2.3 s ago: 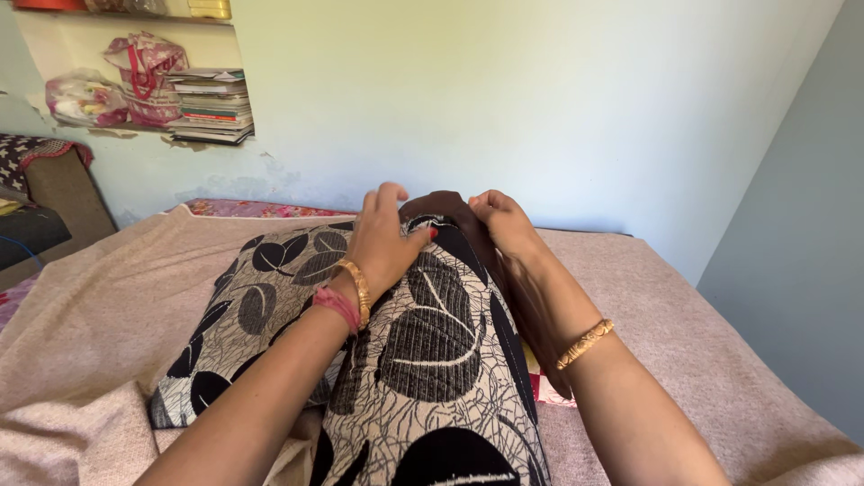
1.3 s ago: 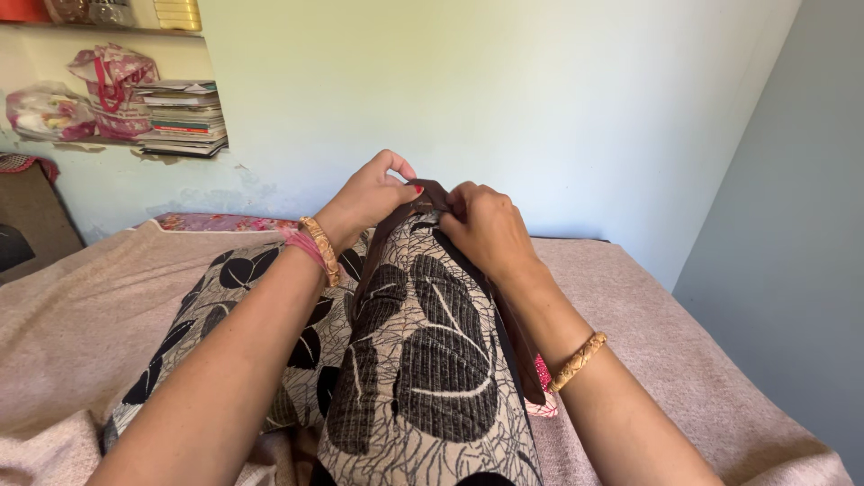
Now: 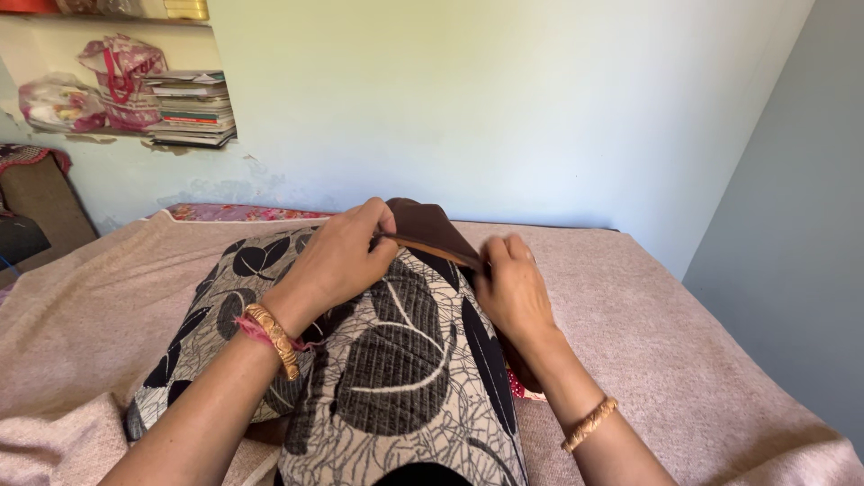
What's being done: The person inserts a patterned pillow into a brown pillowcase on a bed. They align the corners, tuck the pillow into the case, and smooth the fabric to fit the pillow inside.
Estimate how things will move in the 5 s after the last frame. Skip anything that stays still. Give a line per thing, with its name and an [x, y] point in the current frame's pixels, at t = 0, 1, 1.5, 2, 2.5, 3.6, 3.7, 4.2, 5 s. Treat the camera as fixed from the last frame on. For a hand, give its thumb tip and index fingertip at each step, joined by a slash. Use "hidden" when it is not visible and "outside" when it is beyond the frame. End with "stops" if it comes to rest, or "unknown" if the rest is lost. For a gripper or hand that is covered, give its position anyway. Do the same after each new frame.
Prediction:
black and white leaf-patterned pillow: [405, 378] [389, 415] [435, 402] [509, 432] [510, 425] [515, 419] [506, 422] [507, 410] [512, 432]
brown pillowcase: [435, 232] [444, 276] [456, 239] [520, 291] [509, 291] [504, 294] [498, 298] [506, 300] [510, 304]
left hand: [387, 239]/[379, 229] [364, 265]/[353, 249] [370, 253]/[349, 232] [420, 343]/[416, 333] [523, 316]/[514, 286] [557, 302]/[569, 288] [576, 302]/[585, 294] [623, 332]/[617, 336] [551, 336]/[555, 314]
right hand: [486, 275]/[487, 265] [501, 361]/[494, 364] [547, 305]/[567, 301] [581, 333]/[600, 317] [559, 319]/[558, 316] [591, 337]/[618, 338] [591, 341]/[616, 339] [592, 354]/[605, 349] [643, 353]/[631, 336]

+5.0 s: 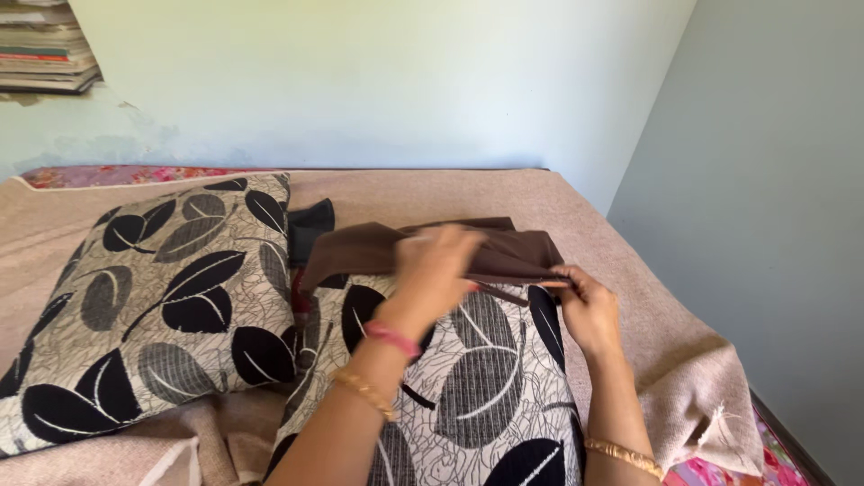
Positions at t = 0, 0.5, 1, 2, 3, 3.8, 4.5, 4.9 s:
black and white leaf-patterned pillow: [439, 378] [445, 387] [453, 408] [440, 412] [407, 408] [420, 403] [448, 428] [442, 423]
brown pillowcase: [432, 250] [443, 249] [440, 268] [440, 256] [425, 259] [430, 268] [422, 284] [426, 283]
left hand: [474, 280]/[478, 257] [450, 287]/[420, 289] [422, 316]/[389, 316] [444, 293]/[428, 282] [309, 325]/[314, 313] [308, 312]/[309, 312] [464, 371]/[431, 312] [376, 331]/[329, 294]
right hand: [564, 288]/[554, 272] [556, 292]/[542, 285] [559, 312]/[543, 301] [483, 272]/[487, 270] [465, 309]/[464, 272] [409, 308]/[395, 293] [557, 324]/[549, 315] [559, 342]/[541, 348]

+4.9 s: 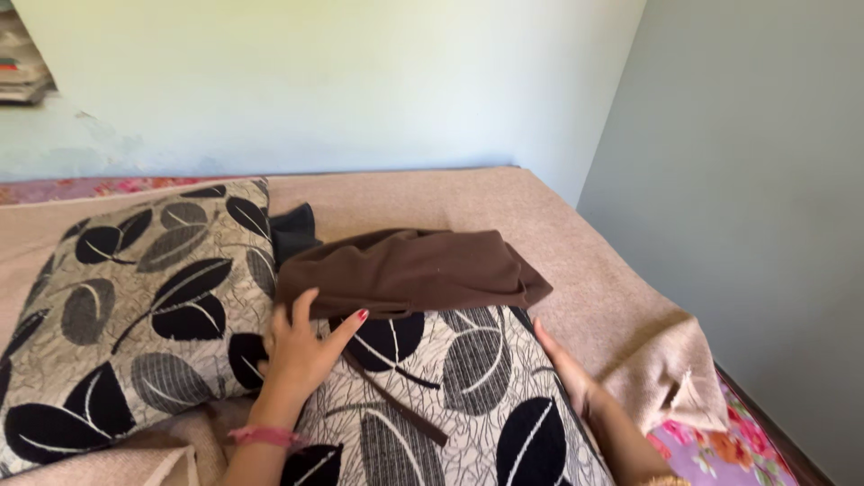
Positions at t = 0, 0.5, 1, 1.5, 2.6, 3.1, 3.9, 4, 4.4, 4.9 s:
black and white leaf-patterned pillow: [435, 402] [545, 316] [489, 318] [454, 316] [400, 351] [343, 363] [352, 325] [353, 322] [352, 307] [360, 334]
brown pillowcase: [412, 273] [454, 105] [421, 115] [382, 114] [386, 179] [385, 225] [354, 211] [351, 210] [324, 234] [321, 228]
left hand: [368, 321]/[319, 289] [381, 270]/[350, 261] [466, 181]/[418, 129] [436, 207]/[393, 124] [350, 230]/[347, 217] [228, 306]/[240, 280] [305, 272]/[313, 263] [305, 273]/[313, 264] [309, 291]/[321, 273] [310, 268]/[319, 256]
right hand: [536, 319]/[520, 328] [571, 184]/[555, 204] [490, 196]/[496, 198] [428, 153]/[424, 130] [428, 242]/[417, 226] [402, 269]/[394, 249] [380, 138]/[382, 137] [369, 132]/[370, 127] [319, 172]/[320, 152] [390, 253]/[386, 243]

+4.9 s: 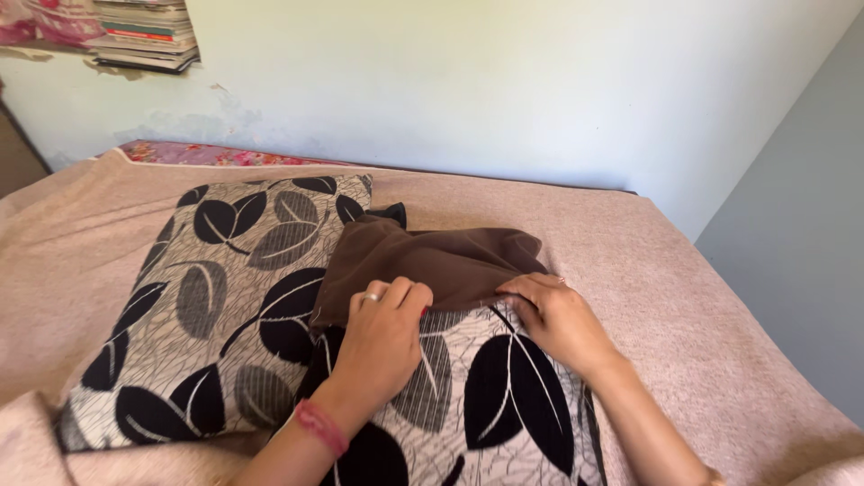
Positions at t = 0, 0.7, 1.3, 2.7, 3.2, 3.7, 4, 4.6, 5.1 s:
black and white leaf-patterned pillow: [459, 405] [442, 458] [453, 483] outside [436, 480] [433, 485] [427, 484] outside [441, 471]
brown pillowcase: [432, 266] [467, 287] [469, 301] [473, 324] [471, 318] [477, 322] [472, 319] [467, 340] [486, 312]
left hand: [415, 315]/[428, 303] [410, 322]/[417, 308] [442, 345]/[427, 346] [490, 412]/[472, 408] [489, 411]/[467, 408] [495, 408]/[485, 408] [502, 401]/[475, 395] [389, 391]/[386, 373] [396, 363]/[342, 302]
right hand: [504, 307]/[500, 291] [527, 341]/[528, 346] [572, 382]/[579, 362] [587, 425]/[592, 418] [610, 405]/[607, 410] [609, 417]/[601, 430] [603, 421]/[601, 421] [557, 456]/[554, 436] [626, 420]/[599, 405]

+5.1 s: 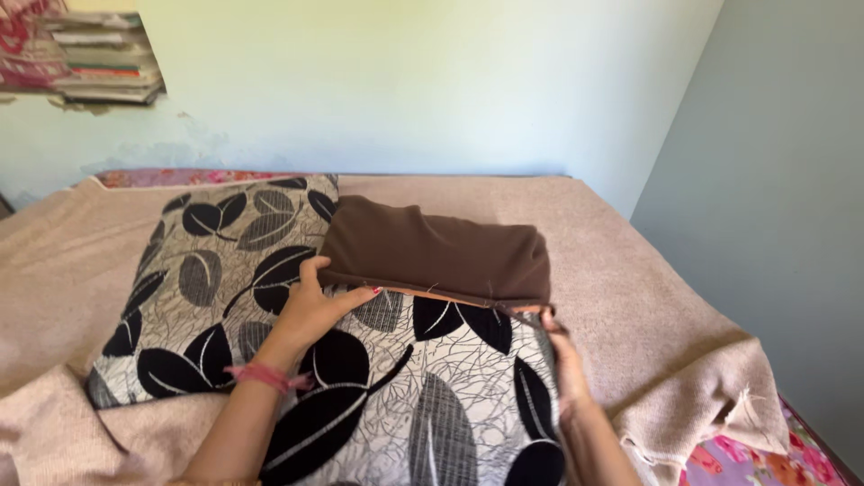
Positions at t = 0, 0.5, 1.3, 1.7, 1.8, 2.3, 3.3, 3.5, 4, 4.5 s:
black and white leaf-patterned pillow: [416, 375] [513, 332] [445, 304] [440, 303] [442, 302] [431, 328] [384, 316] [421, 302] [432, 312] [438, 311]
brown pillowcase: [436, 254] [527, 165] [460, 127] [443, 123] [440, 119] [459, 164] [419, 143] [441, 126] [432, 201] [439, 220]
left hand: [372, 291]/[325, 261] [395, 289]/[370, 264] [471, 212]/[450, 135] [457, 214]/[430, 138] [458, 214]/[430, 134] [448, 229]/[419, 147] [307, 200]/[294, 199] [302, 237]/[293, 241] [367, 219]/[353, 205] [417, 164]/[412, 155]
right hand: [544, 317]/[532, 321] [553, 214]/[571, 187] [508, 202]/[519, 171] [474, 162]/[474, 143] [469, 154]/[471, 144] [456, 234]/[452, 235] [487, 192]/[478, 179] [465, 160]/[457, 148] [426, 246]/[426, 242] [434, 268]/[435, 259]

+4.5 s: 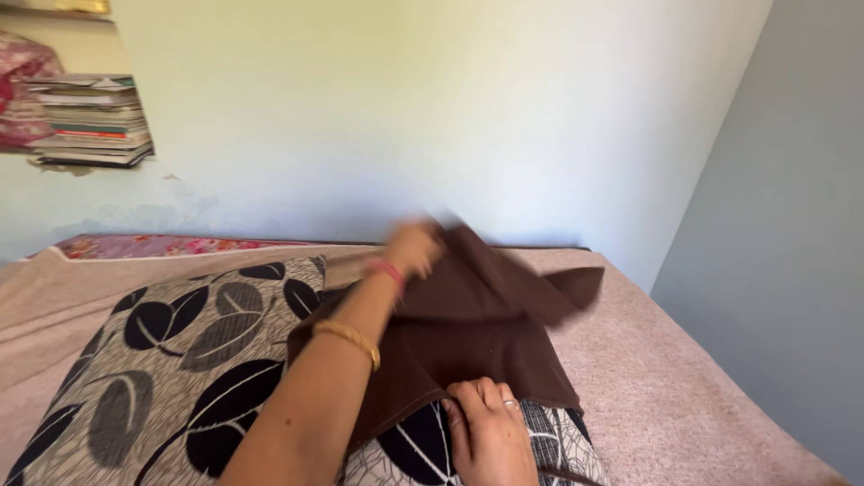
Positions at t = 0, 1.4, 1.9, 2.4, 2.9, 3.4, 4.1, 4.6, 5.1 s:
black and white leaf-patterned pillow: [452, 452] outside outside outside outside outside outside outside outside
brown pillowcase: [456, 324] [432, 372] [427, 369] [431, 385] [436, 391] [439, 421] [432, 400] [435, 393] [442, 392]
left hand: [432, 246]/[426, 233] [400, 454]/[386, 471] [390, 452]/[383, 460] outside outside outside [407, 451]/[390, 394] [331, 359]/[321, 334] [390, 314]/[401, 306]
right hand: [451, 405]/[451, 390] [474, 439]/[477, 409] [555, 396]/[550, 392] [539, 428]/[547, 427] [548, 449]/[560, 448] outside [459, 382]/[481, 339] [474, 383]/[496, 351] [476, 385]/[498, 355]

